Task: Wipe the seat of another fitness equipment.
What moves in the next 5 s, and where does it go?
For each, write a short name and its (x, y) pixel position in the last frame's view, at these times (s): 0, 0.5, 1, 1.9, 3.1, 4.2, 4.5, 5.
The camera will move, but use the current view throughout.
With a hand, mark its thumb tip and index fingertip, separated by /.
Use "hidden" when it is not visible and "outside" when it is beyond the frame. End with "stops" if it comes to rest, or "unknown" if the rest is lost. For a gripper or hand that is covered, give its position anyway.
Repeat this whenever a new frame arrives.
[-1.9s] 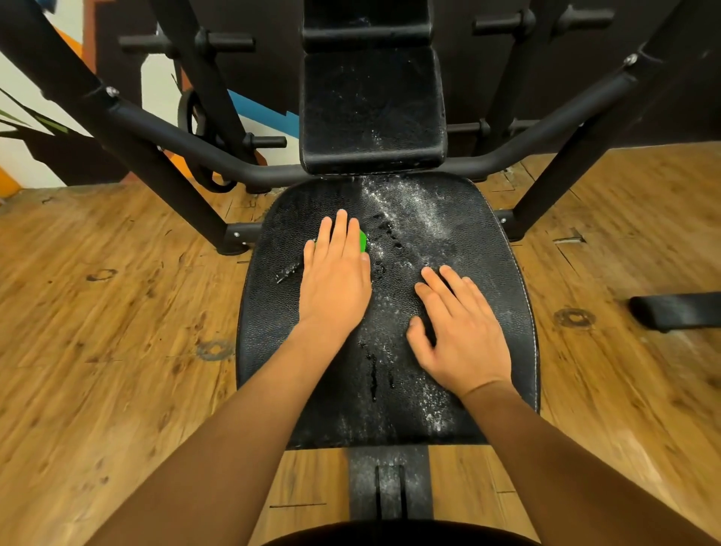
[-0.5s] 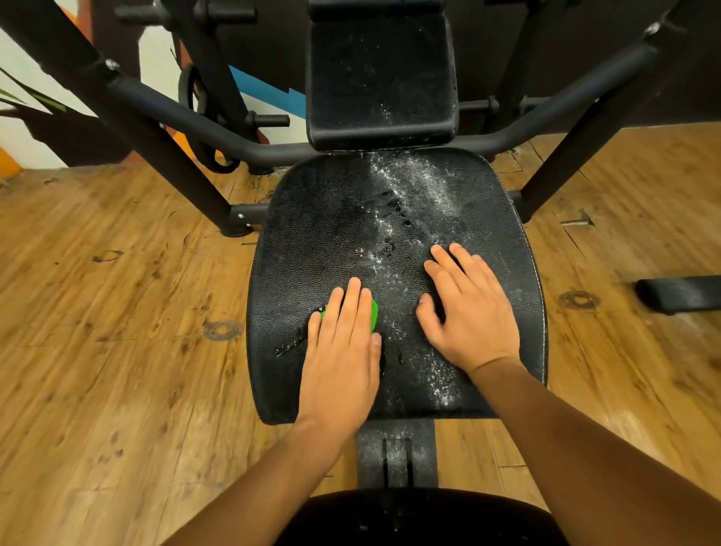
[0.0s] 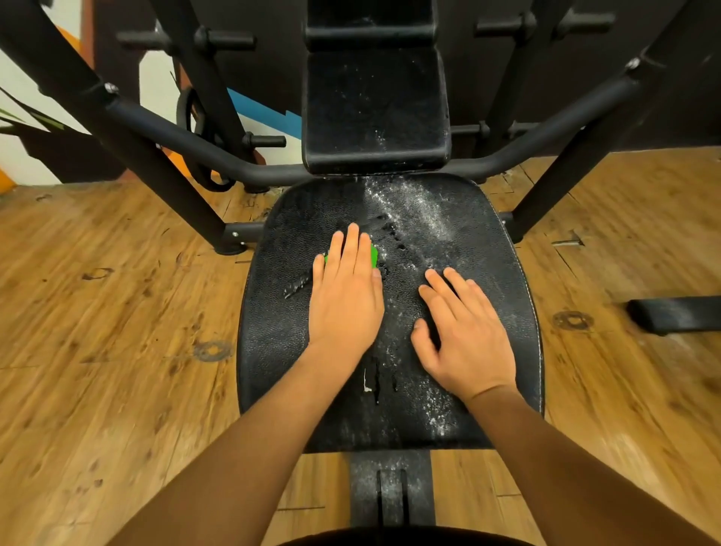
small green cleaning cloth: (357, 260) (366, 204) (363, 234) (356, 264) (355, 263) (352, 270) (354, 297) (352, 313)
left hand: (370, 272)/(358, 238) (376, 213)/(365, 181) (374, 245)/(362, 211) (366, 273)/(356, 240) (298, 305)/(282, 260) (285, 312)/(273, 271) stops
right hand: (422, 318)/(428, 286) (421, 318)/(425, 286) (421, 318)/(426, 287) (422, 317)/(427, 287) (421, 317)/(426, 288) (332, 270)/(349, 230) (336, 297)/(352, 256) (335, 315)/(348, 270)

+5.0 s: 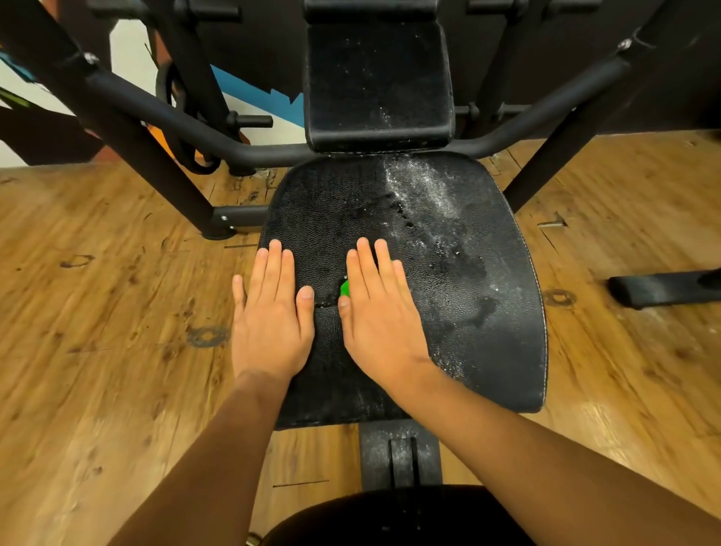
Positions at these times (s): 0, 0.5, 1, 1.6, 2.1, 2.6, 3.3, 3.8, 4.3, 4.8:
small green cleaning cloth: (363, 292) (362, 286) (369, 328) (372, 221) (373, 208) (371, 180) (372, 206) (378, 216) (384, 282) (391, 310)
left hand: (301, 287)/(282, 250) (302, 288)/(283, 250) (303, 288)/(283, 252) (320, 272)/(303, 236) stops
right hand: (348, 293)/(359, 249) (348, 290)/(362, 246) (356, 331)/(363, 285) (358, 222)/(369, 183) (358, 206)/(371, 168) (359, 178)/(373, 144) (342, 207)/(372, 161) (355, 219)/(374, 174) (363, 285)/(378, 236) (366, 308)/(380, 259)

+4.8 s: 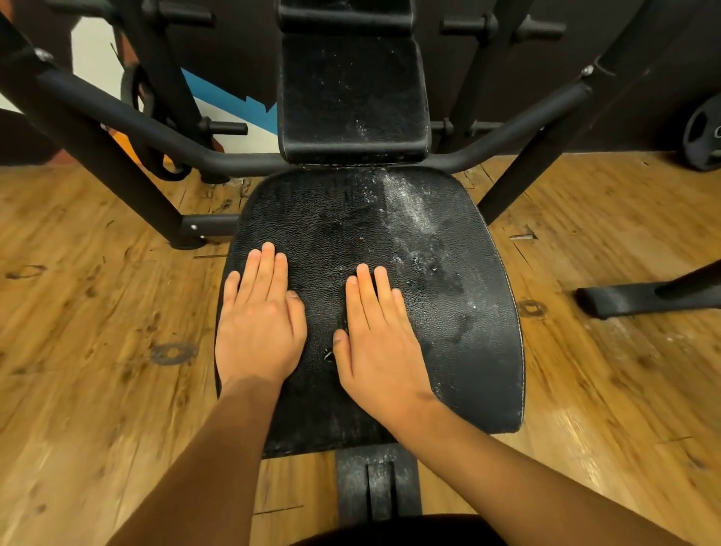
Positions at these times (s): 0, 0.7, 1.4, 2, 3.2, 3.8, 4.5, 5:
small green cleaning cloth: (367, 329) (370, 325) (363, 206) (367, 222) (372, 219) (377, 252) (383, 311) (389, 335)
right hand: (342, 327)/(356, 275) (344, 321)/(357, 273) (335, 206)/(353, 160) (340, 214)/(361, 174) (347, 204)/(367, 167) (350, 237)/(370, 198) (352, 295)/(366, 249) (355, 324)/(366, 275)

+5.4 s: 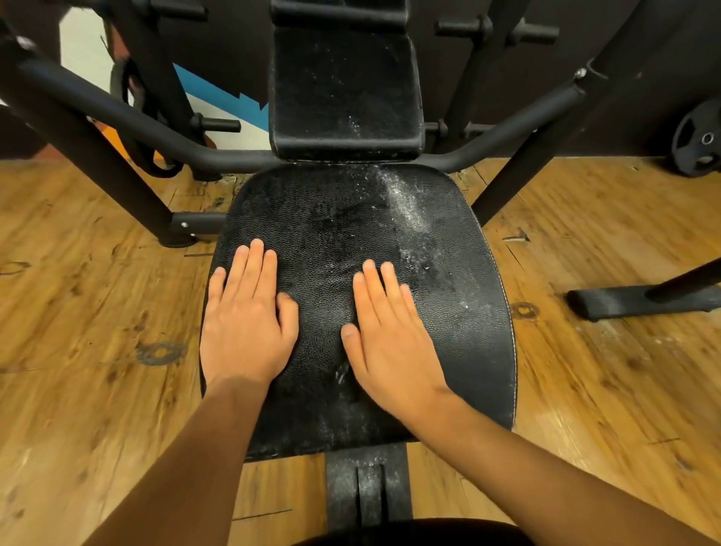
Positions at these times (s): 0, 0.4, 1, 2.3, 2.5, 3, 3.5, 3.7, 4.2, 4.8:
small green cleaning cloth: (382, 332) (368, 193) (371, 203) (385, 300) (384, 268) (399, 358) (396, 313) (386, 225) (388, 239) (390, 206)
right hand: (349, 323)/(362, 273) (344, 180)/(362, 146) (345, 190)/(363, 151) (353, 284)/(370, 236) (356, 254)/(376, 211) (365, 346)/(379, 295) (364, 300)/(382, 254) (360, 212)/(382, 175) (360, 221)/(383, 181) (365, 189)/(386, 153)

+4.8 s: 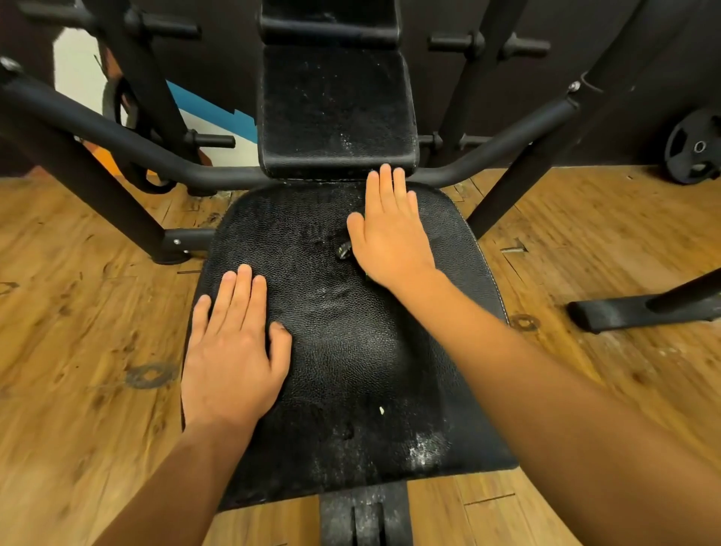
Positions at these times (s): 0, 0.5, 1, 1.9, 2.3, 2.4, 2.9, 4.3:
small green cleaning cloth: (384, 226) (383, 262) (383, 235) (396, 316) (409, 388) (408, 376) (392, 220) (401, 227)
right hand: (358, 209)/(379, 171) (356, 248)/(377, 206) (356, 215)/(377, 175) (366, 294)/(387, 248) (372, 372)/(386, 319) (370, 361)/(385, 308) (367, 201)/(390, 164) (376, 208)/(397, 172)

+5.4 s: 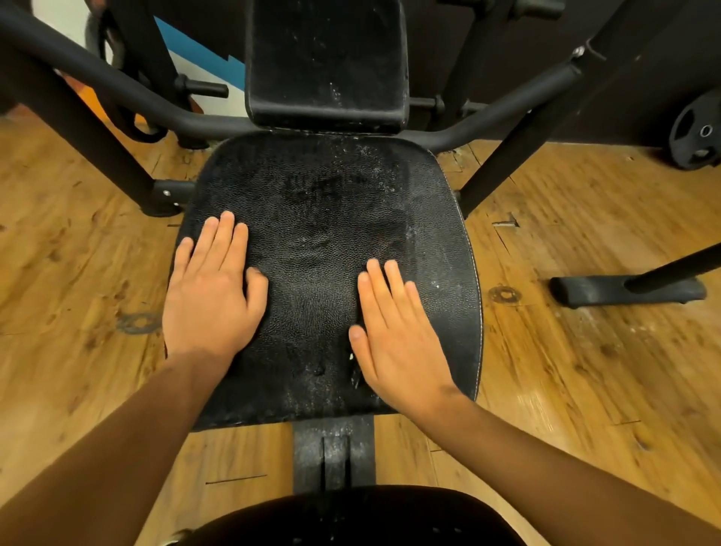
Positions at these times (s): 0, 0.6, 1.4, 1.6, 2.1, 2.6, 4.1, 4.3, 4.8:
small green cleaning cloth: (392, 334) (391, 225) (403, 207) (403, 185) (404, 184) (408, 210) (408, 202) (408, 218) (411, 232)
right hand: (358, 319)/(370, 270) (364, 207)/(384, 168) (376, 185)/(396, 147) (377, 162)/(397, 126) (375, 163)/(393, 126) (378, 187)/(396, 147) (381, 177)/(401, 140) (380, 196)/(398, 156) (382, 204)/(402, 164)

